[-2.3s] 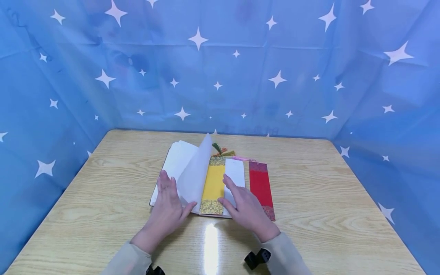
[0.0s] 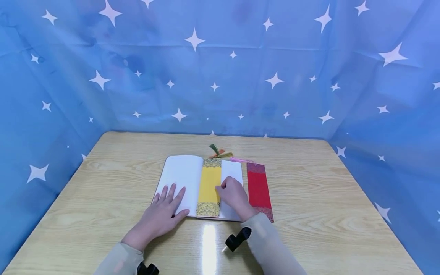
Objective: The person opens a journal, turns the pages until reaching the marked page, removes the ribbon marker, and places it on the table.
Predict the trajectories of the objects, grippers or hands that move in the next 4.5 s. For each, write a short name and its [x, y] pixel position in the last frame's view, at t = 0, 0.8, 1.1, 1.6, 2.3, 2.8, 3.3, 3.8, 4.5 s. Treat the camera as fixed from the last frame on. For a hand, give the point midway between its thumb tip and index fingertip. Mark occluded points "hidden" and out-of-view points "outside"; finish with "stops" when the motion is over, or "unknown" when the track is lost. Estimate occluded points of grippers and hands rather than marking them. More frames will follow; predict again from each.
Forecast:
yellow bookmark with green tassel: [210, 186] [212, 185] [212, 185] [217, 185] [232, 181] [248, 178] [259, 181] [272, 182] [285, 191]
right hand: [225, 189] [225, 185] [227, 186] [231, 186] [247, 184] [263, 181] [274, 184] [287, 186] [301, 193]

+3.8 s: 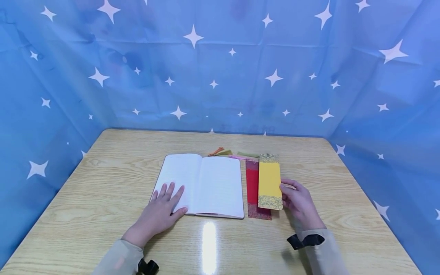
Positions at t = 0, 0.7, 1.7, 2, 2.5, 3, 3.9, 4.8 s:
yellow bookmark with green tassel: [269, 180] [283, 189] stops
right hand: [285, 184] [299, 191] [299, 182] [285, 181] [255, 191] [243, 199] [240, 201] [234, 197]

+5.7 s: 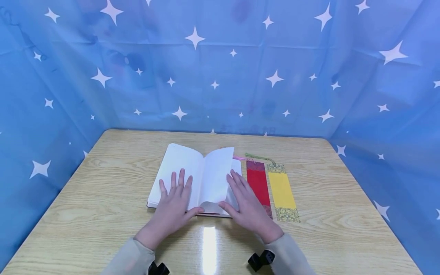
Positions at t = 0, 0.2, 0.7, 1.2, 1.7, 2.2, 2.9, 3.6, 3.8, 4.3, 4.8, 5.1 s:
left hand: [202, 193] [203, 192] [195, 187] [188, 188] [186, 194] unknown
right hand: [228, 190] [229, 189] [236, 189] [239, 195] [239, 202] [238, 204] [237, 205] [232, 206] [231, 205] [229, 200] [230, 194] [235, 189]

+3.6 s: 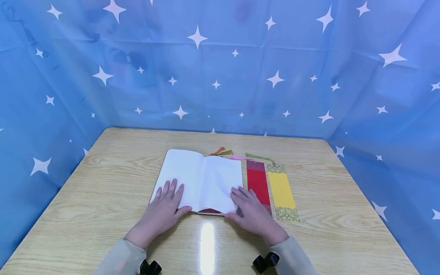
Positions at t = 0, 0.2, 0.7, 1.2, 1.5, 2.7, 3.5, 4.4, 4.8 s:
right hand: [233, 205] [231, 204] [230, 199] [231, 193] [236, 188] [237, 200] [240, 202] [238, 203] [236, 202]

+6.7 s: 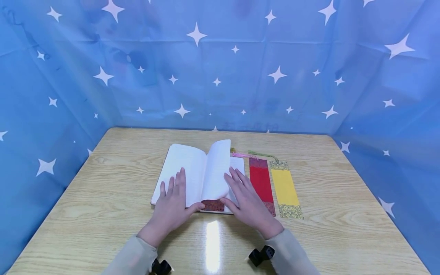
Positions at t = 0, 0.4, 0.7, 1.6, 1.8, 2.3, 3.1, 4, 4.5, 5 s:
red bookmark with orange tassel: [213, 205] [213, 205] [213, 205] [213, 205] [213, 205] [213, 205] [214, 181] [218, 181] [220, 180] [227, 180]
right hand: [229, 187] [229, 187] [229, 186] [231, 186] [233, 183] [234, 176] [230, 176] [230, 173] [233, 172] [240, 174]

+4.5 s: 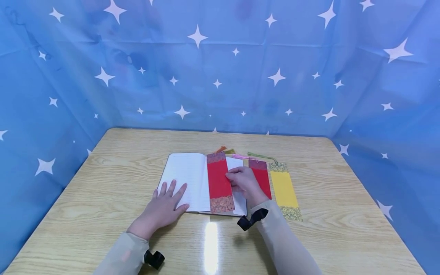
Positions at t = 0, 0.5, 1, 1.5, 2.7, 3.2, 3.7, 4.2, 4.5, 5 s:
red bookmark with orange tassel: [219, 181] [226, 181] [239, 180] [248, 181] [280, 181] [292, 184] [300, 185] [304, 188] [306, 189] [306, 191]
right hand: [232, 173] [240, 175] [252, 174] [263, 175] [294, 175] [306, 177] [313, 178] [318, 180] [320, 182] [322, 184]

